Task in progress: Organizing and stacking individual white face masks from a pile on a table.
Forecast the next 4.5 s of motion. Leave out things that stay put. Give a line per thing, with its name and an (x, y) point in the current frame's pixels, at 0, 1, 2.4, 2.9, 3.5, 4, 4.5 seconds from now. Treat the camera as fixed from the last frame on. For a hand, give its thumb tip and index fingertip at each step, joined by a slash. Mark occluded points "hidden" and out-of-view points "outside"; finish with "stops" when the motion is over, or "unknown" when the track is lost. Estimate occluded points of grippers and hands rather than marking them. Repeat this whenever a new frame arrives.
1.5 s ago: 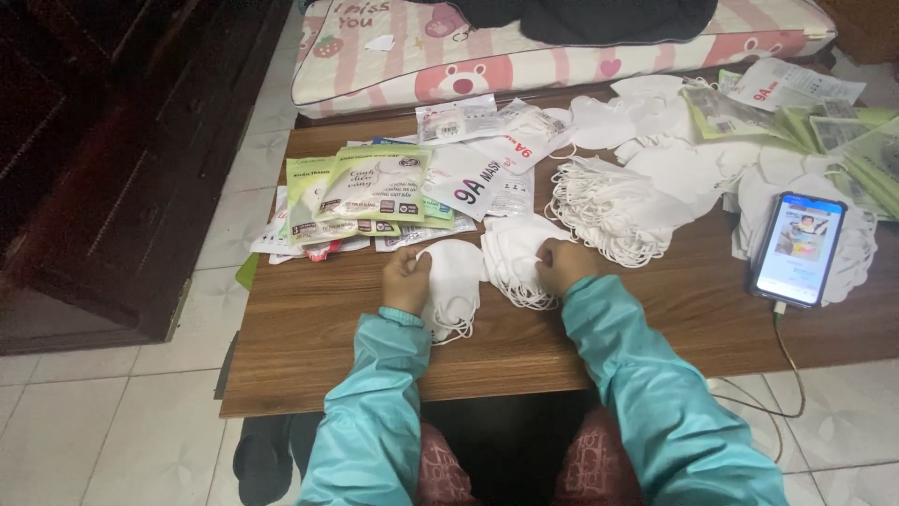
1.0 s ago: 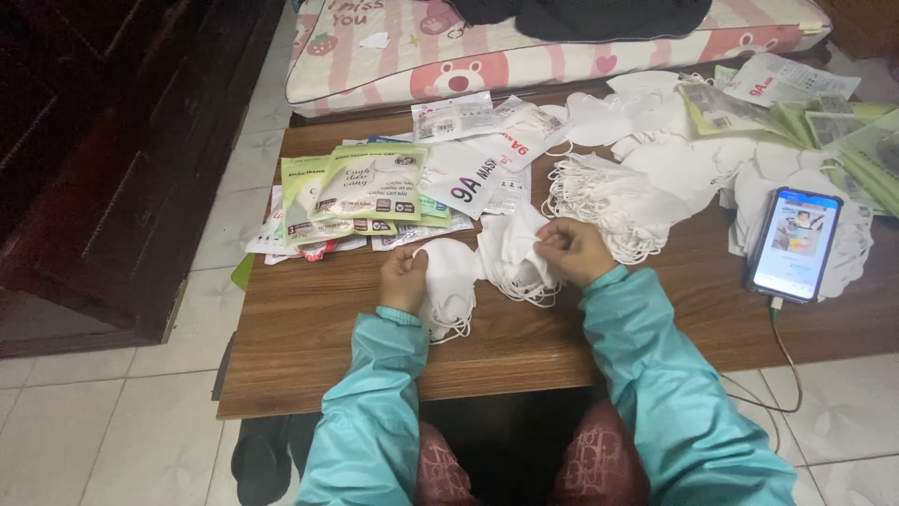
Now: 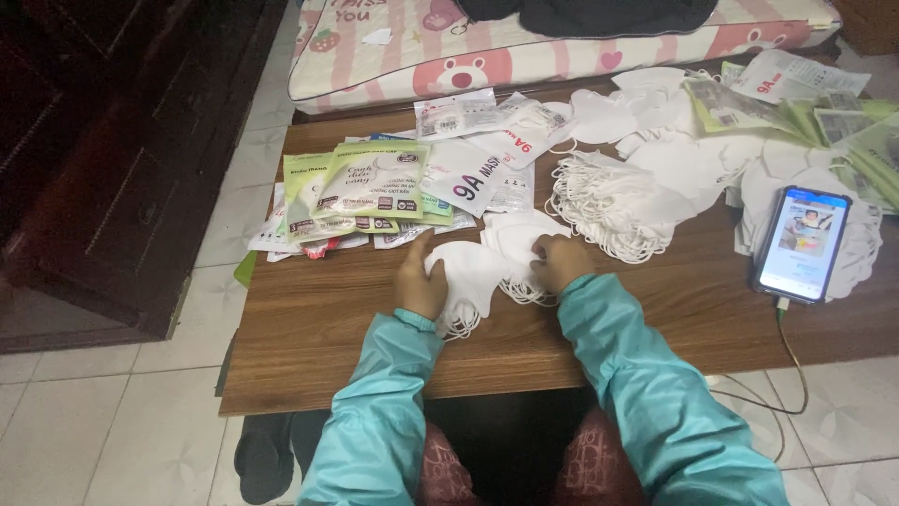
white face mask: (521, 243) (466, 269) hidden hidden hidden hidden hidden
white face mask: hidden (529, 234) (465, 266) (454, 278) (454, 278) hidden hidden
white face mask: hidden hidden (523, 240) (523, 240) (518, 246) (486, 251) (470, 266)
left hand: (440, 264)/(432, 234) (446, 259)/(445, 254) (451, 252)/(446, 256) (425, 264)/(423, 264) (425, 268)/(419, 266) (440, 261)/(443, 256) (457, 259)/(456, 255)
right hand: (537, 267)/(536, 254) (498, 279)/(493, 265) (493, 283)/(488, 271) (537, 264)/(541, 245) (543, 258)/(540, 249) (513, 268)/(506, 255) (498, 285)/(491, 273)

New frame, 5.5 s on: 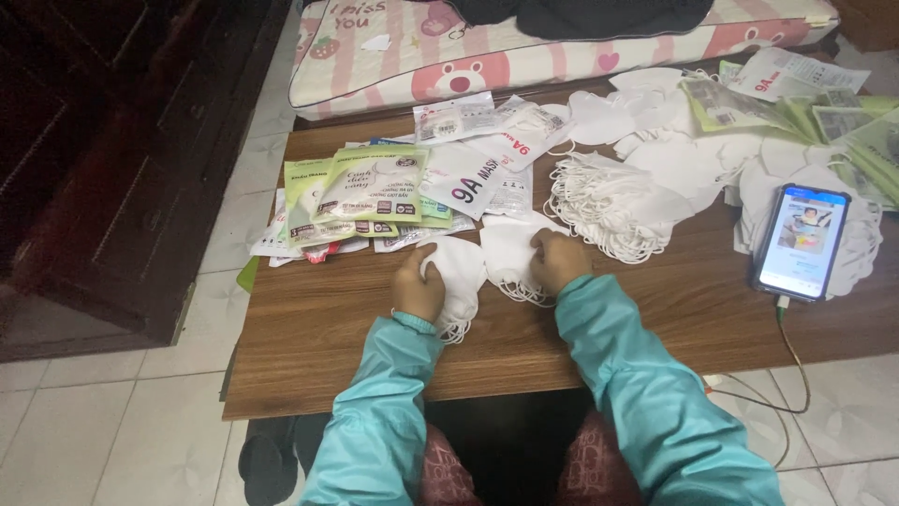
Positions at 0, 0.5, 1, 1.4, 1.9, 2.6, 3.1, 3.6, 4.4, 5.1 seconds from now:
white face mask: (514, 246) (504, 232) (455, 266) (457, 273) (457, 273) hidden hidden hidden hidden hidden
white face mask: hidden hidden (518, 244) (518, 244) (515, 245) (465, 268) (457, 275) hidden hidden hidden
white face mask: hidden hidden hidden hidden hidden (528, 242) (516, 241) (493, 252) (454, 276) (457, 276)
left hand: (430, 267)/(436, 247) (436, 243)/(433, 249) (427, 260)/(425, 252) (429, 265)/(438, 247) (433, 264)/(437, 253) (464, 259)/(456, 257) (430, 262)/(430, 259) (442, 254)/(446, 254) (431, 263)/(424, 236) (432, 265)/(448, 255)
right hand: (539, 259)/(536, 248) (542, 248)/(534, 233) (532, 261)/(527, 250) (541, 263)/(541, 250) (515, 278)/(521, 253) (472, 288)/(467, 274) (518, 272)/(519, 251) (506, 252)/(505, 247) (537, 265)/(552, 233) (534, 268)/(555, 238)

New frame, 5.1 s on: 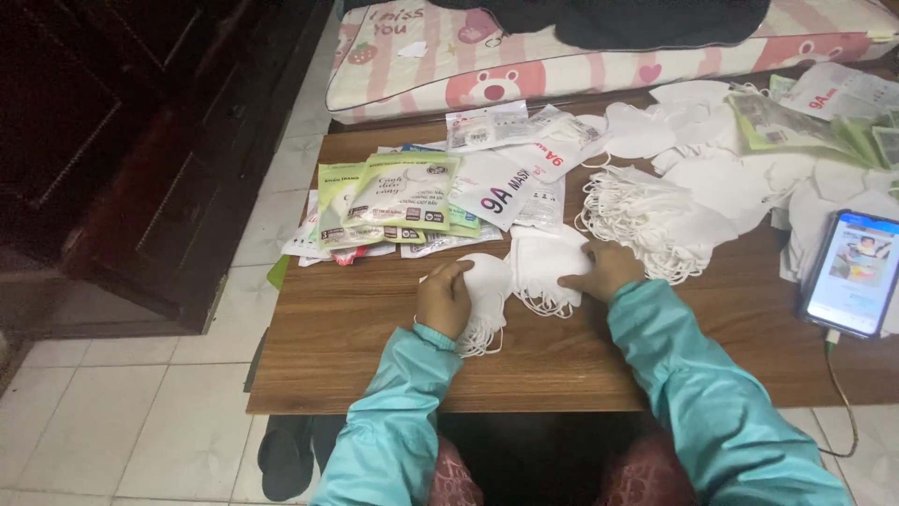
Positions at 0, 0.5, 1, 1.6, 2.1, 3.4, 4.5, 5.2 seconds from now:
small bunch of white face masks: (546, 261) (542, 266) (545, 267) (554, 262) (525, 280) (512, 285) (485, 279) (477, 282)
left hand: (457, 276)/(474, 265) (463, 279)/(479, 267) (461, 278)/(478, 266) (453, 278)/(465, 264) (468, 266)/(473, 267) (467, 262)/(472, 269) (457, 271)/(445, 247) (450, 271)/(461, 257)
right hand: (562, 282)/(585, 251) (558, 285)/(579, 256) (562, 282)/(578, 262) (572, 259)/(581, 248) (552, 272)/(550, 264) (540, 263)/(540, 255) (535, 268)/(539, 250) (561, 281)/(561, 270)

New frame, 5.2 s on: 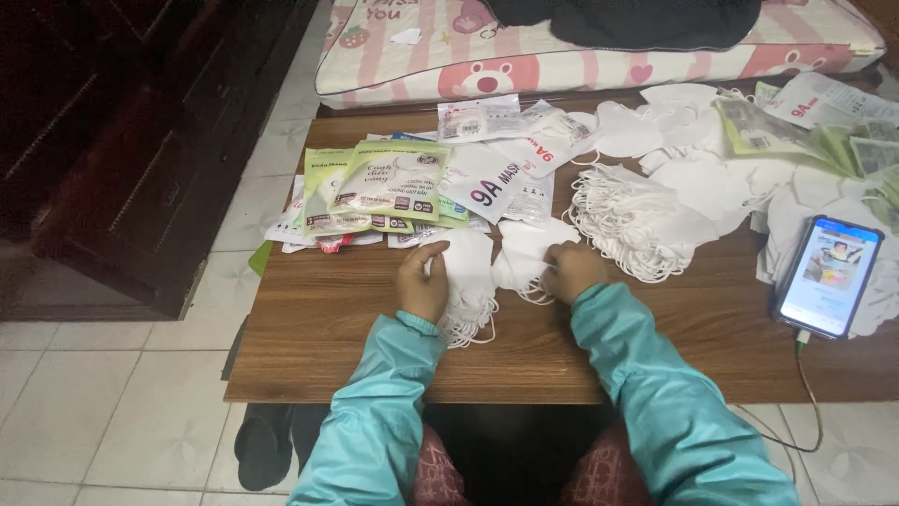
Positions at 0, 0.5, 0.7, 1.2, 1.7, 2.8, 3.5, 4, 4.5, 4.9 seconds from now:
white face mask: (530, 250) (532, 243) (493, 260) (469, 267) (474, 274) hidden hidden hidden hidden hidden
white face mask: hidden hidden hidden (531, 249) (533, 249) (468, 267) (466, 266) hidden hidden hidden
left hand: (439, 257)/(450, 243) (445, 247)/(443, 241) (471, 252)/(466, 250) (445, 261)/(445, 252) (449, 266)/(456, 248) (446, 262)/(442, 259) (446, 265)/(444, 249) (439, 257)/(417, 221) (435, 255)/(438, 233) (446, 250)/(442, 235)
right hand: (548, 271)/(549, 261) (562, 253)/(561, 243) (532, 270)/(528, 256) (547, 266)/(546, 253) (552, 266)/(553, 257) (518, 280)/(506, 265) (567, 282)/(559, 276) (556, 276)/(578, 234) (580, 263)/(586, 253) (560, 266)/(572, 243)

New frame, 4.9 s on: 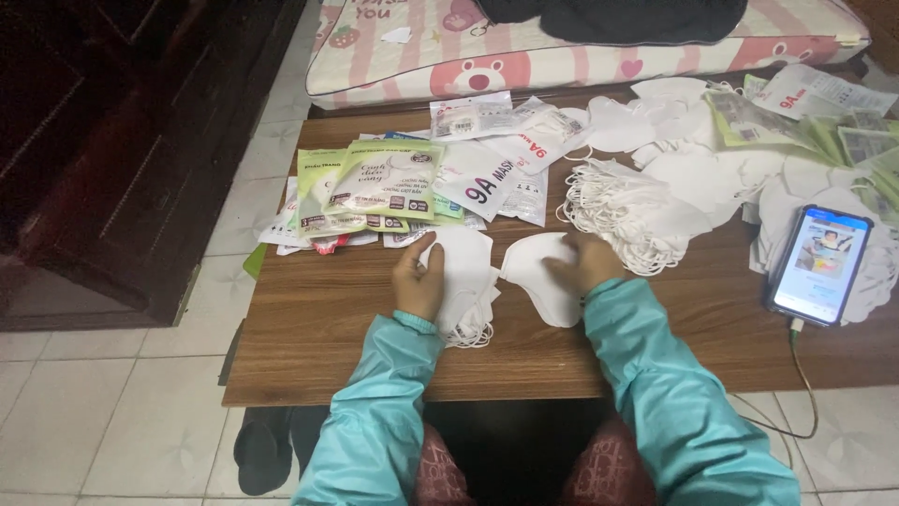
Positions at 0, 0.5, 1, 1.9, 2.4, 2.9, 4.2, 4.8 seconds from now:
white face mask: (542, 274) (527, 262) (550, 265) (477, 263) (468, 249) (502, 253) (498, 300) (504, 297)
left hand: (438, 250)/(434, 234) (439, 247)/(433, 234) (434, 251)/(432, 234) (452, 247)/(449, 234) (448, 239)/(450, 232) (494, 258)/(494, 244) (461, 253)/(470, 249) (480, 263)/(484, 258)
right hand: (551, 264)/(563, 240) (528, 285)/(528, 255) (585, 255)/(586, 230) (566, 249)/(569, 237) (566, 236)/(567, 230) (513, 246)/(512, 246) (499, 286)/(500, 276) (507, 261)/(511, 256)

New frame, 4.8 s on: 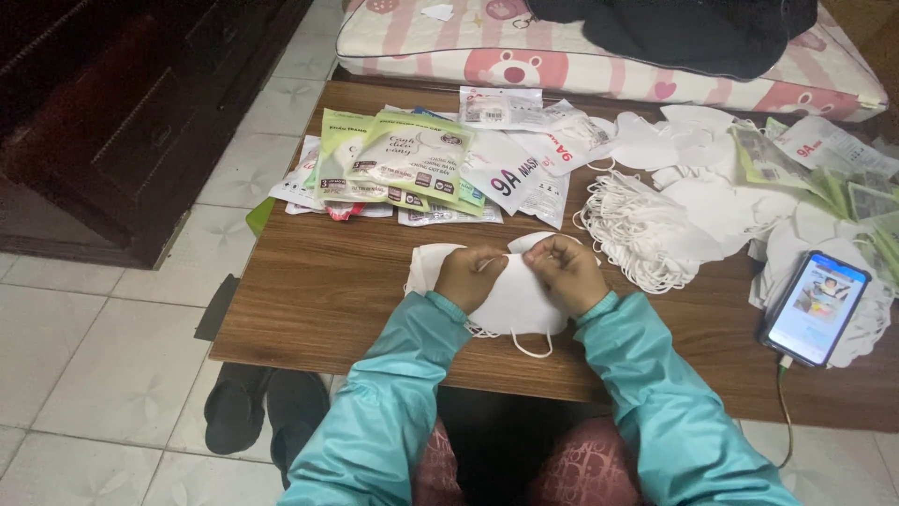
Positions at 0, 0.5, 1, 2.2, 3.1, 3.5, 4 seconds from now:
white face mask: (517, 295) (497, 281) (495, 284) hidden hidden hidden hidden
white face mask: (551, 267) (551, 267) (550, 265) (493, 283) (489, 283) hidden hidden
white face mask: hidden hidden hidden (545, 262) (549, 259) (510, 266) (509, 267)
left hand: (501, 257)/(504, 253) (473, 246)/(478, 241) (472, 251)/(475, 244) (462, 247)/(464, 243) (460, 249)/(462, 247) (463, 250)/(465, 247) (458, 243)/(461, 245)
right hand: (526, 260)/(531, 256) (558, 278)/(578, 251) (573, 263)/(570, 256) (559, 292)/(561, 271) (582, 254)/(574, 239) (542, 270)/(525, 258) (535, 276)/(518, 271)

